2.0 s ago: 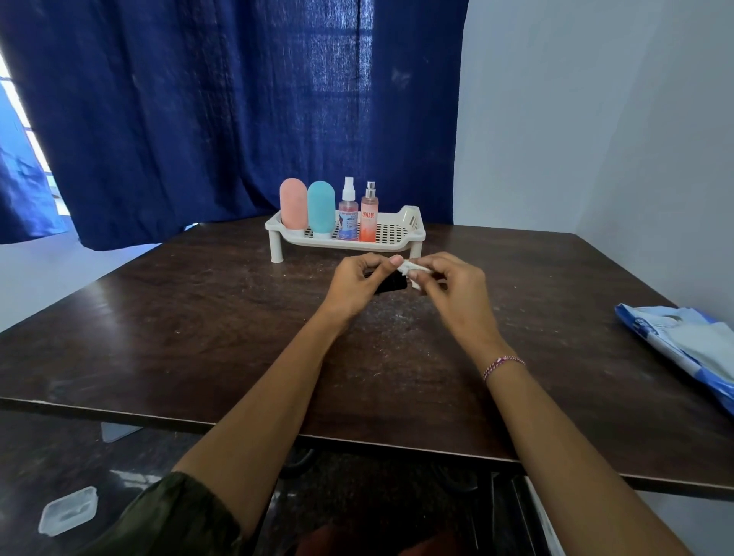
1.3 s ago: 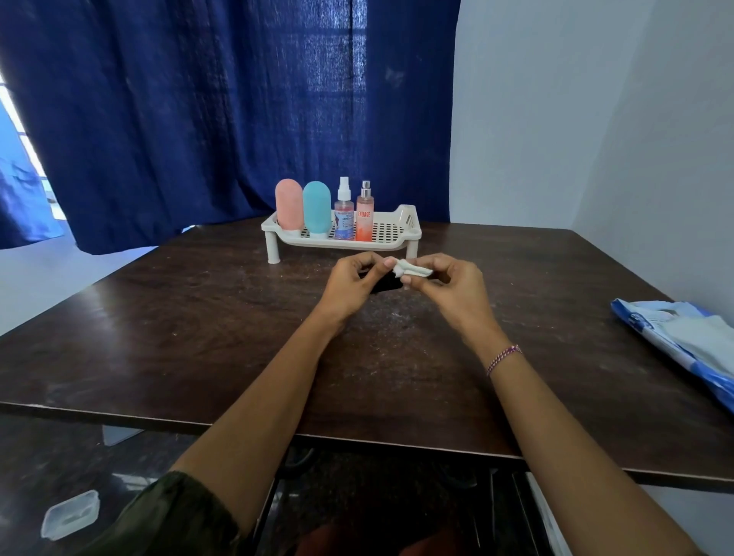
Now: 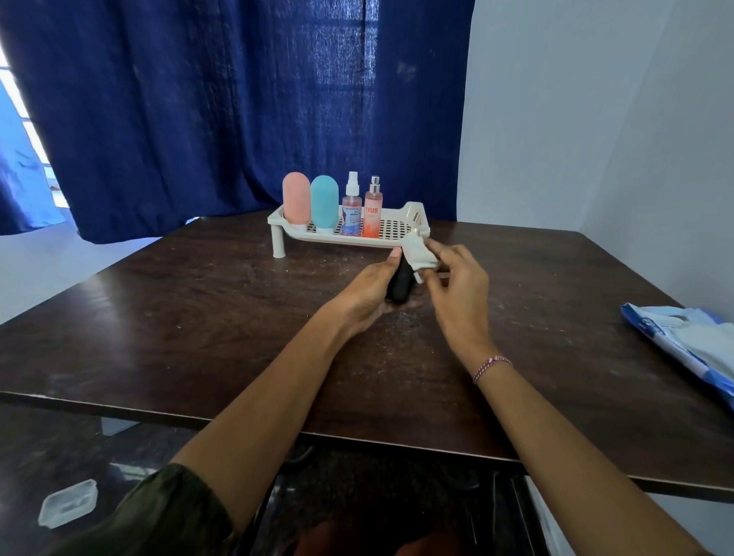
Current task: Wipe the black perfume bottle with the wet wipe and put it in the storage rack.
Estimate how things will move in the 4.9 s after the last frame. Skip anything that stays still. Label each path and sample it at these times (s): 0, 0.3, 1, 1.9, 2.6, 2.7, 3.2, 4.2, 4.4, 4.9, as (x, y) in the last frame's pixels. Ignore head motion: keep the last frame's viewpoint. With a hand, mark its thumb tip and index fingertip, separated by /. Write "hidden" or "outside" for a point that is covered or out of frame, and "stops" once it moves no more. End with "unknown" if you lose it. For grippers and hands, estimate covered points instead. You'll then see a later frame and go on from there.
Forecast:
black perfume bottle with gold sprayer: (401, 279) (398, 280) (386, 253) (381, 261) (391, 269) (401, 284) (382, 254) (376, 260) (377, 259) (389, 262)
white wet wipe: (419, 254) (414, 256) (418, 240) (395, 268) (389, 271) (403, 259) (377, 283) (394, 276) (407, 277) (404, 301)
left hand: (403, 249)/(424, 267) (405, 246)/(417, 273) (373, 234)/(389, 246) (371, 243)/(399, 249) (386, 244)/(410, 256) (400, 254)/(420, 264) (373, 234)/(403, 242) (364, 233)/(380, 240) (370, 233)/(380, 236) (389, 244)/(388, 235)
right hand: (421, 267)/(430, 232) (414, 266)/(424, 247) (423, 254)/(430, 245) (410, 274)/(413, 266) (405, 269)/(405, 254) (414, 260)/(417, 246) (386, 286)/(385, 272) (399, 272)/(409, 277) (398, 282)/(417, 282) (401, 275)/(409, 266)

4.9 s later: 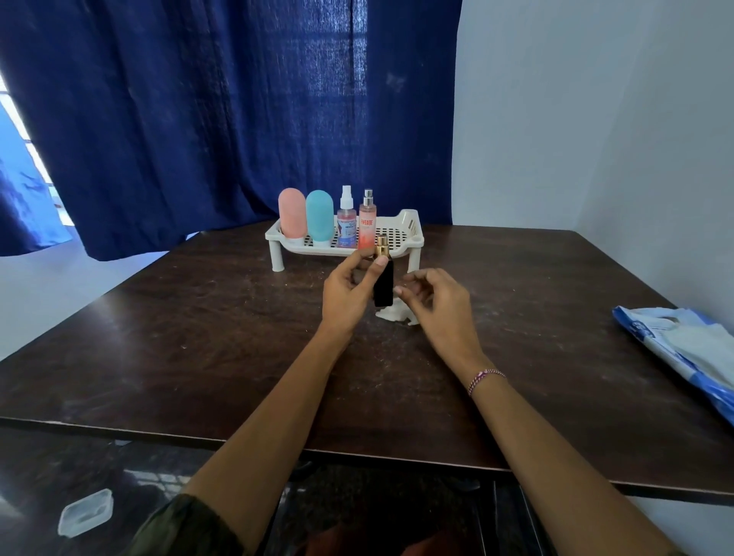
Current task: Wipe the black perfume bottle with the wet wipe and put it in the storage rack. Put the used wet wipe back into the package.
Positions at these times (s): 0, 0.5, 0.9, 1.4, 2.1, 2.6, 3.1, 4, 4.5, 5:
black perfume bottle with gold sprayer: (383, 277) (396, 250) (392, 220) (385, 229) stops
white wet wipe: (397, 313) (397, 313) (397, 313) (397, 313) (397, 313) (397, 313) (397, 313) (415, 296) (441, 315) (421, 331)
left hand: (383, 259)/(382, 250) (384, 246)/(386, 243) (379, 221)/(383, 222) (375, 230)/(379, 238) (375, 231)/(377, 227) (370, 227)/(377, 234) (373, 222)/(373, 213) (400, 269)/(390, 263) (412, 304)/(422, 293) (395, 298)/(405, 273)
right hand: (395, 289)/(403, 280) (397, 259)/(407, 231) (397, 231)/(402, 209) (389, 236)/(396, 217) (393, 236)/(398, 219) (390, 237)/(405, 211) (400, 217)/(408, 201) (413, 270)/(412, 271) (440, 289)/(438, 283) (428, 318)/(419, 304)

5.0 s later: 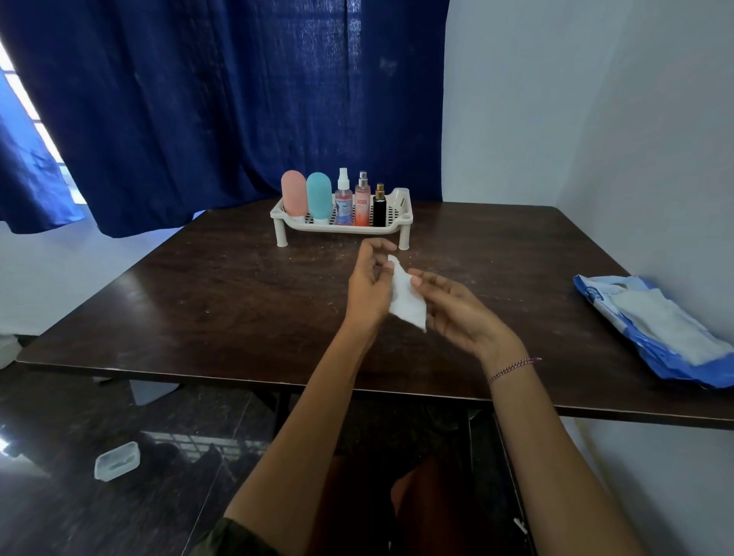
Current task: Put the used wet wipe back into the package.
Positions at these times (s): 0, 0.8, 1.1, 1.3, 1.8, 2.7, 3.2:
white wet wipe: (406, 296) (432, 296) (436, 300) (431, 295) (456, 302) (590, 310) (578, 314)
left hand: (385, 269)/(393, 248) (420, 288)/(416, 284) (427, 284)/(411, 272) (432, 285)/(414, 262) (445, 298)/(444, 275) (580, 329)/(586, 317) (578, 330)/(580, 305)
right hand: (410, 285)/(404, 274) (432, 277)/(435, 257) (433, 280)/(429, 267) (435, 283)/(428, 264) (462, 289)/(456, 278) (621, 309)/(600, 301) (592, 319)/(578, 300)

